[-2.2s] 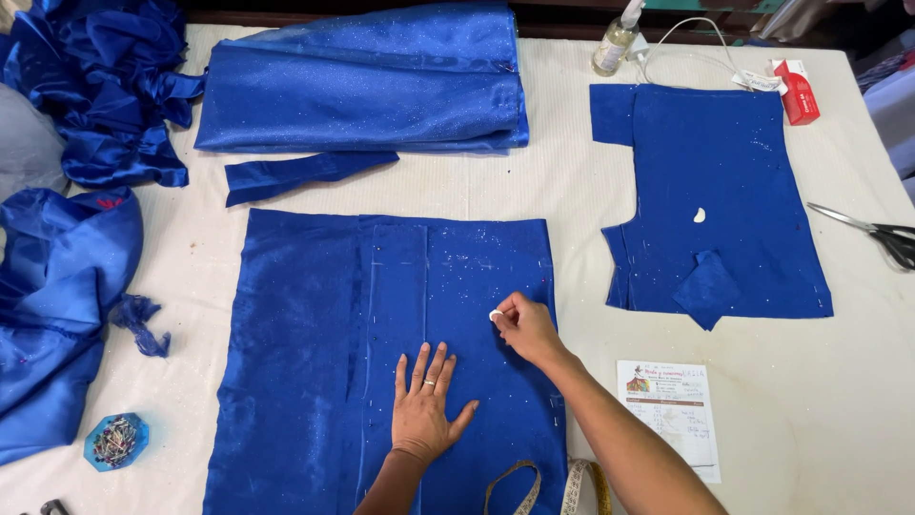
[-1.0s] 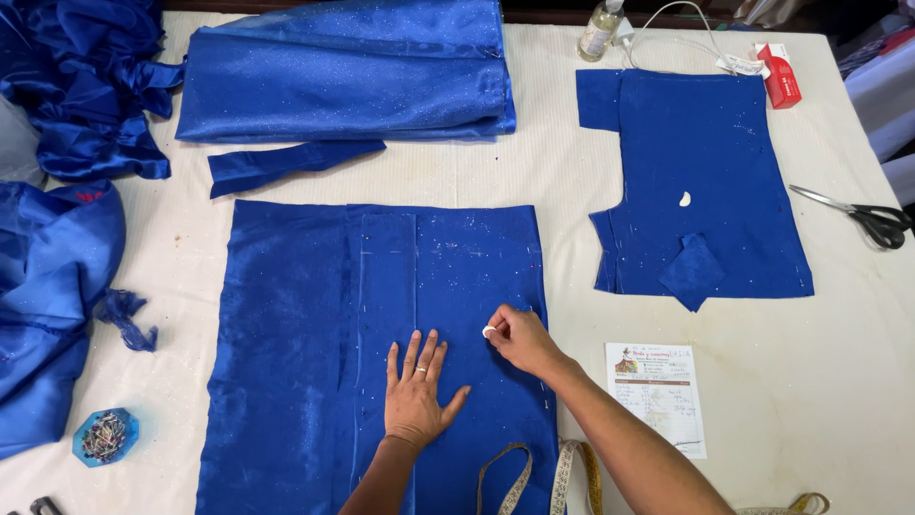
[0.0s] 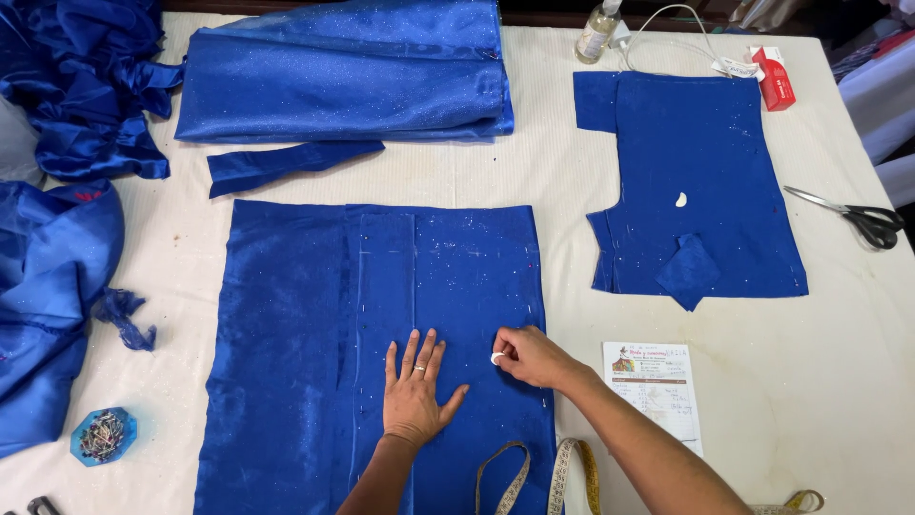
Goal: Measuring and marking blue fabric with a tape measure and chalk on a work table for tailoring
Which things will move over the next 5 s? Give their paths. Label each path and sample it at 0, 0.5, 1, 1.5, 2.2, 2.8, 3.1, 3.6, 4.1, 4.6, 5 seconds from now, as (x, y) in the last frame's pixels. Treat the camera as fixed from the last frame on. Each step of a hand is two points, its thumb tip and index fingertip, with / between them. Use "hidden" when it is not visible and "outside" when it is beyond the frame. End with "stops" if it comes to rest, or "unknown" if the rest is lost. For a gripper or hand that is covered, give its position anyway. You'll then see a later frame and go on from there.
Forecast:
white tailor's chalk: (496, 358) (506, 365) (523, 370) (533, 371) (514, 363) (488, 340) (482, 316) (478, 277) (477, 252) (478, 261) (479, 285)
right hand: (494, 358)/(496, 359) (503, 369)/(505, 368) (523, 373)/(524, 375) (535, 372)/(536, 377) (514, 366)/(513, 366) (485, 342)/(489, 342) (480, 319)/(484, 318) (476, 278)/(480, 280) (475, 252)/(479, 254) (476, 260)/(479, 261) (477, 284)/(481, 285)

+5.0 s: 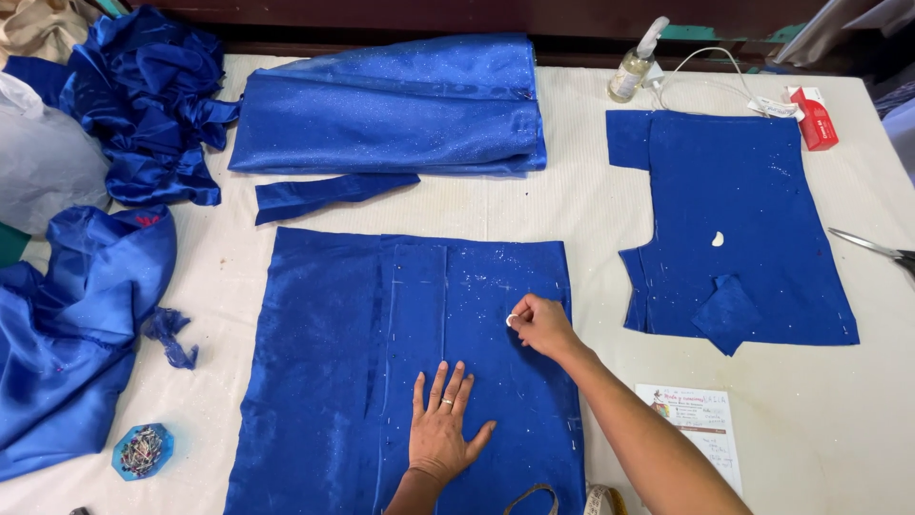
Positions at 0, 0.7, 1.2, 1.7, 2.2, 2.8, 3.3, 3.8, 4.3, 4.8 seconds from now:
white tailor's chalk: (510, 320) (513, 358) (511, 339) (514, 365) (515, 376) (522, 393) (531, 402) (546, 410) (564, 411) (591, 416)
right hand: (508, 320)/(513, 321) (511, 358)/(514, 358) (508, 340)/(512, 341) (511, 366)/(515, 366) (513, 377)/(516, 378) (519, 395)/(521, 393) (528, 405)/(530, 406) (545, 413)/(545, 414) (562, 416)/(564, 416) (590, 420)/(591, 424)

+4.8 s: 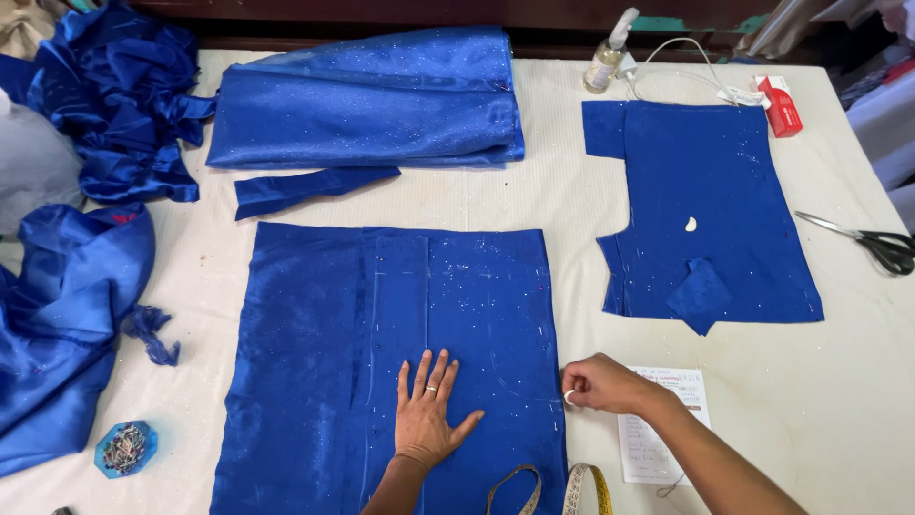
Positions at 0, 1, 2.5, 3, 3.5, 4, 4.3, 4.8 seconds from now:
white tailor's chalk: (569, 396) (507, 308) (490, 314) (529, 446) (562, 507) outside hidden hidden
yellow and white tape measure: (579, 473) (579, 473) (579, 473) (579, 473) (579, 473) (579, 473) (579, 473) (599, 499)
left hand: (483, 410)/(457, 358) (482, 411)/(457, 360) (482, 410)/(458, 360) (483, 411)/(458, 361) (485, 421)/(460, 366) outside outside outside
right hand: (568, 400)/(569, 404) (508, 310)/(505, 301) (490, 313)/(488, 313) (528, 441)/(520, 435) unknown

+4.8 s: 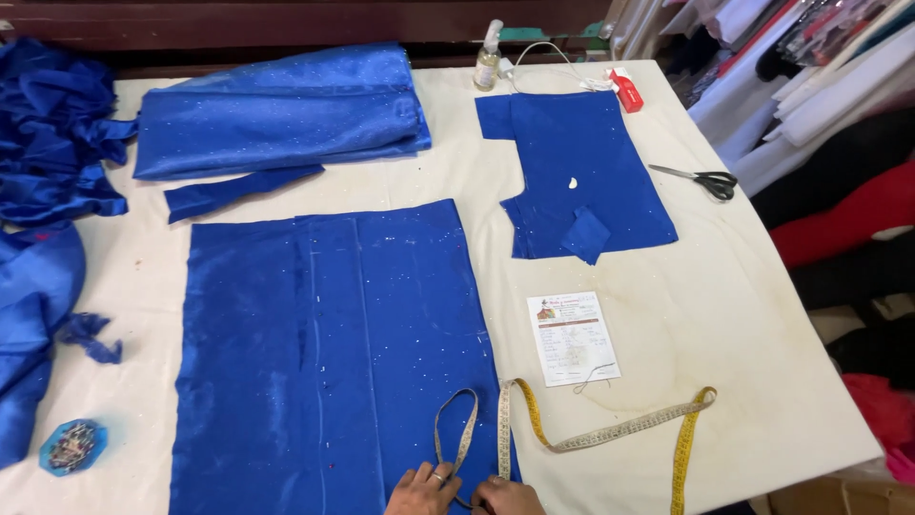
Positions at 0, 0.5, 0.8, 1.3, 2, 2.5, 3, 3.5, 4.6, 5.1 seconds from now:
yellow and white tape measure: (550, 446) (549, 458) (563, 459) (562, 457) (568, 453) (569, 450) (569, 447) (554, 443) stops
left hand: (448, 487)/(456, 481) (449, 485)/(446, 486) (441, 481)/(444, 484) (441, 471)/(450, 452) (432, 489)/(452, 448) (431, 492)/(452, 448) (430, 489)/(451, 447) (432, 482)/(453, 439) (430, 487)/(452, 447) (427, 486)/(451, 446)
right hand: (473, 508)/(478, 504) (476, 470)/(486, 465) (491, 453)/(507, 412) (499, 447)/(515, 404) (494, 442)/(523, 393) (493, 444)/(521, 393) (492, 444)/(521, 390) (541, 384)/(548, 360) (550, 382)/(548, 354) (549, 381)/(545, 348)

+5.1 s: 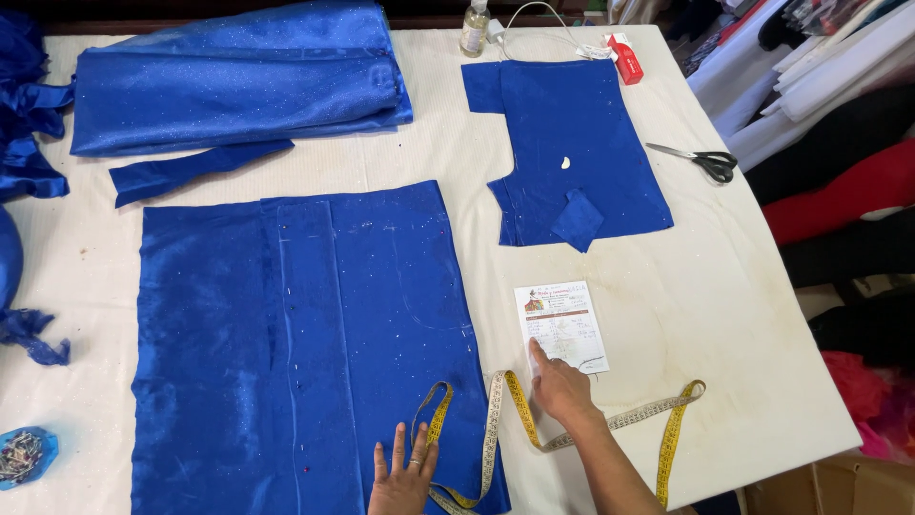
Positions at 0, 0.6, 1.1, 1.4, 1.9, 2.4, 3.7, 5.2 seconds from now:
yellow and white tape measure: (542, 446) (542, 446) (542, 446) (542, 446) (542, 446) (566, 437) (502, 438) (416, 408)
left hand: (409, 487)/(435, 444) (410, 487)/(436, 444) (412, 487)/(436, 443) (408, 487)/(436, 444) (410, 490)/(436, 443) (417, 477)/(436, 441) outside (375, 306)/(377, 303)
right hand: (537, 376)/(534, 341) (539, 376)/(534, 341) (537, 379)/(535, 343) (538, 378)/(535, 344) (536, 379)/(534, 344) (480, 412)/(487, 420) (622, 400)/(626, 393) (418, 421)/(417, 416)

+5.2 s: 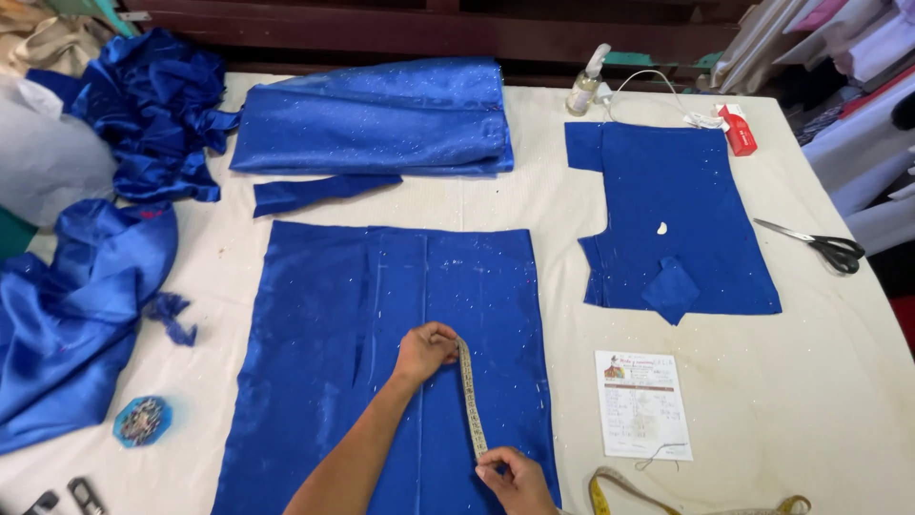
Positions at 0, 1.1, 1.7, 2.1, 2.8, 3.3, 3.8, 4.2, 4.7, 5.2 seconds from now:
white tailor's chalk: hidden hidden hidden hidden hidden hidden hidden hidden (496, 437) (483, 424)
yellow and white tape measure: (482, 455) (480, 401) (473, 441) (478, 462) (474, 508) outside (470, 510) outside stops
left hand: (455, 343)/(458, 340) (467, 271)/(462, 265) (464, 274)/(468, 272) (457, 286)/(474, 281) (471, 371)/(467, 308) stops
right hand: (479, 468)/(477, 462) (478, 413)/(477, 411) (474, 454)/(472, 453) (479, 476)/(474, 468) (479, 502)/(468, 494) outside outside (500, 508)/(501, 500) (495, 444)/(489, 443) (486, 428)/(482, 419)

